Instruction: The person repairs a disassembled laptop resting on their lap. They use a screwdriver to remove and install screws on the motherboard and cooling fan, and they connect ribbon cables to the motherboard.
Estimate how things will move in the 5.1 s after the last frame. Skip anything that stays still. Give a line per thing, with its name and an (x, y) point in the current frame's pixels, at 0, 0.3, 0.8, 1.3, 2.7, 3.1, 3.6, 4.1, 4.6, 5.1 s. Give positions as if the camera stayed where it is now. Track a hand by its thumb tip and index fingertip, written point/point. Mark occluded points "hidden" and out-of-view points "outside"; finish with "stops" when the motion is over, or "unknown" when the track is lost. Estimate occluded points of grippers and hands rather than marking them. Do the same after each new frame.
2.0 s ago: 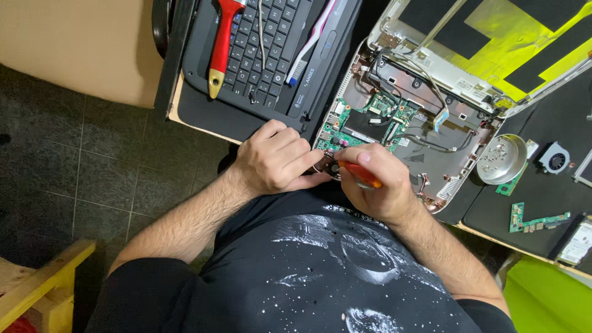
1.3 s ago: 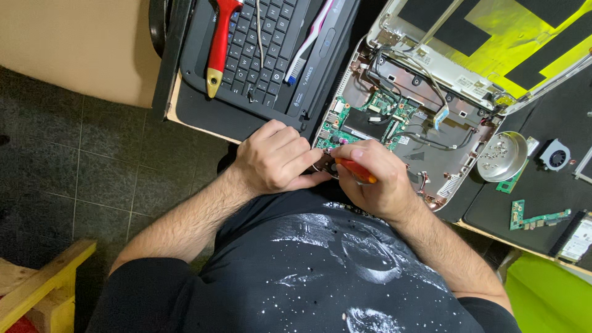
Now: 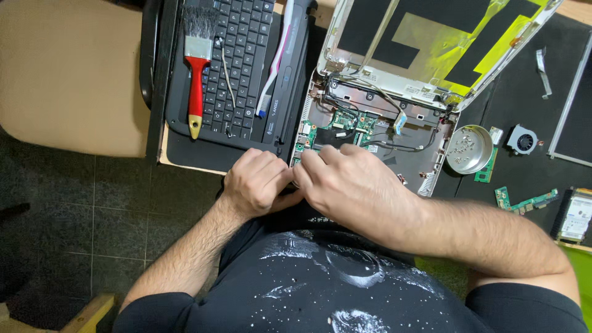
orange-handled screwdriver: hidden hidden hidden hidden hidden hidden hidden hidden (364, 192) (437, 197)
left hand: (310, 185)/(290, 175) (308, 184)/(289, 176) (310, 183)/(289, 178) (310, 186)/(284, 181) (307, 189)/(297, 171) (308, 190)/(285, 181) (308, 182)/(283, 185) (308, 189)/(281, 183) (315, 186)/(302, 169) (350, 169)/(340, 146)
right hand: (301, 183)/(315, 178) (305, 183)/(312, 177) (310, 182)/(312, 177) (314, 177)/(311, 173) (308, 172)/(312, 177) (310, 177)/(311, 182) (305, 174)/(311, 177) (302, 177)/(308, 183) (356, 191)/(354, 188) (431, 194)/(426, 192)

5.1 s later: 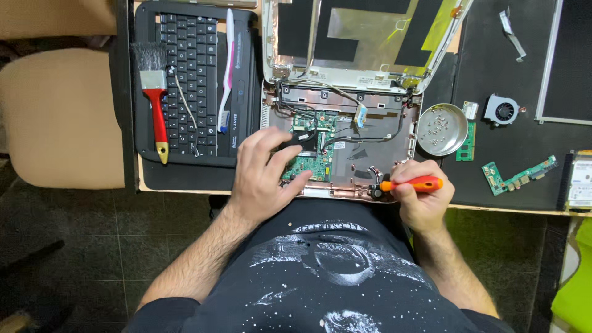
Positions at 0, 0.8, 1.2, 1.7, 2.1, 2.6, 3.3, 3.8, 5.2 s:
orange-handled screwdriver: (410, 185) (467, 187) (503, 162) (490, 152) (492, 149) (488, 147) (482, 145) (494, 146) (376, 164)
left hand: (312, 170)/(299, 148) (318, 172)/(309, 144) (321, 176)/(307, 150) (325, 183)/(312, 153) (325, 183)/(312, 152) (325, 181)/(313, 152) (324, 179)/(313, 153) (324, 179)/(312, 153) (337, 168)/(335, 166)
right hand: (401, 183)/(400, 181) (479, 195)/(467, 185) (502, 150)/(506, 156) (472, 138)/(499, 144) (477, 136)/(507, 137) (473, 131)/(498, 137) (468, 129)/(492, 136) (478, 130)/(502, 139) (357, 165)/(383, 154)

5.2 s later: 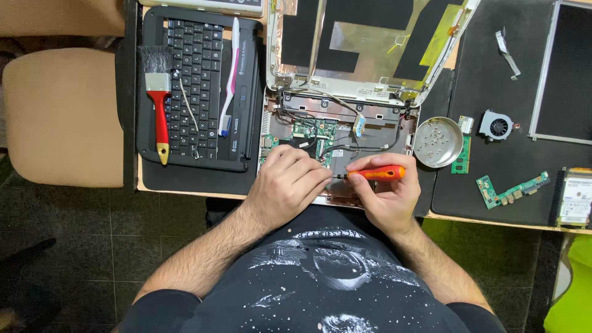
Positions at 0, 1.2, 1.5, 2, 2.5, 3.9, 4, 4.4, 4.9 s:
orange-handled screwdriver: (369, 174) (369, 177) (366, 174) (361, 176) (363, 175) (381, 176) (381, 174) (354, 139) (309, 121)
left hand: (331, 176)/(329, 174) (329, 174)/(327, 175) (329, 176)/(327, 175) (327, 171)/(323, 175) (326, 173)/(324, 174) (323, 175)/(302, 143) (322, 176)/(301, 144) (312, 170)/(288, 134) (303, 161)/(277, 122)
right hand: (351, 174)/(376, 164) (352, 178)/(378, 168) (348, 178)/(379, 164) (347, 180)/(382, 161) (350, 178)/(391, 149) (369, 178)/(408, 147) (369, 177)/(407, 146) (335, 144)/(364, 109) (301, 123)/(304, 97)

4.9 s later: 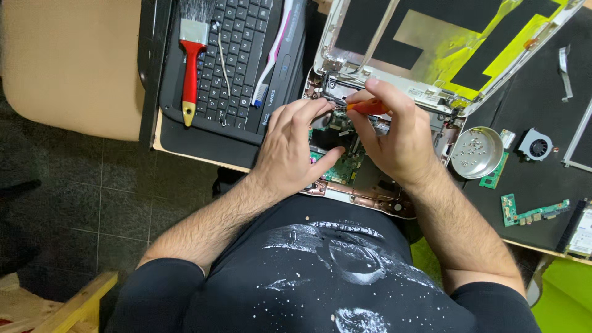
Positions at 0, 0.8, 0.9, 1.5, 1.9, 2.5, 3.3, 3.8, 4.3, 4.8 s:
orange-handled screwdriver: (364, 106) (356, 105) (355, 105) (346, 98) (343, 106) stops
left hand: (340, 147)/(324, 101) (337, 148)/(328, 102) (337, 148)/(327, 102) (337, 144)/(325, 106) (338, 142)/(327, 106) (338, 143)/(328, 110) stops
right hand: (350, 106)/(368, 78) (347, 107)/(360, 80) (347, 107)/(360, 81) (347, 103)/(337, 74) (344, 105)/(346, 95) (352, 101)/(355, 94) (348, 99)/(349, 91) (346, 99)/(350, 91) (342, 101)/(349, 86) (346, 99)/(353, 92)

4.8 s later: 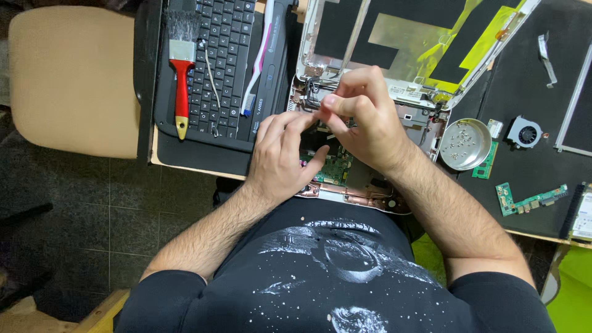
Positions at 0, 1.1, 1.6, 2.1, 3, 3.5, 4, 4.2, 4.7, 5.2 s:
orange-handled screwdriver: (325, 110) (326, 107) (324, 110) (321, 107) (326, 110) (433, 162) (444, 185) (451, 183) (455, 188) (455, 188)
small grey laptop cooling fan: (524, 133) (524, 133) (524, 133) (524, 133) (524, 133) (524, 133) (524, 133) (524, 133) (524, 133) (538, 133)
left hand: (324, 145)/(312, 117) (323, 146)/(312, 118) (324, 144)/(313, 117) (325, 146)/(313, 119) (324, 145)/(314, 119) (328, 151)/(316, 123) (344, 171)/(334, 142) (344, 170)/(335, 144) (367, 197)/(365, 183) (367, 199)/(362, 194)
right hand: (325, 103)/(329, 95) (317, 109)/(322, 95) (323, 107)/(324, 99) (320, 104)/(317, 93) (327, 111)/(318, 96) (429, 178)/(451, 159) (450, 194)/(448, 187) (461, 185)/(453, 182) (521, 151)/(533, 133) (526, 142)/(533, 135)

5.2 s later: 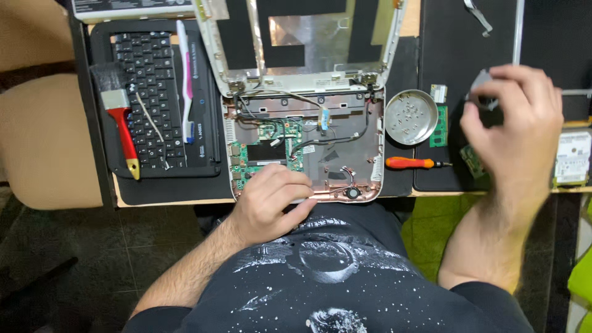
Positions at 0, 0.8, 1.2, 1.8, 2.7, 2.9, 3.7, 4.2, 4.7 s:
small grey laptop cooling fan: (484, 90) (271, 179) (238, 163) (238, 160) (238, 160) (237, 158) (235, 137) (230, 131) (233, 130)
left hand: (315, 197)/(308, 194) (268, 181)/(268, 162) (232, 166)/(228, 149) (233, 164)/(224, 146) (231, 162)/(223, 146) (231, 162)/(223, 145) (228, 154)/(214, 152) (233, 149)/(219, 146) (233, 144)/(222, 141)
right hand: (476, 101)/(479, 93) (271, 185)/(270, 185) (251, 164)/(249, 162) (257, 149)/(252, 152) (261, 152)/(247, 155) (257, 160)/(244, 158) (249, 145)/(244, 139) (244, 135)/(236, 132) (252, 134)/(250, 133)

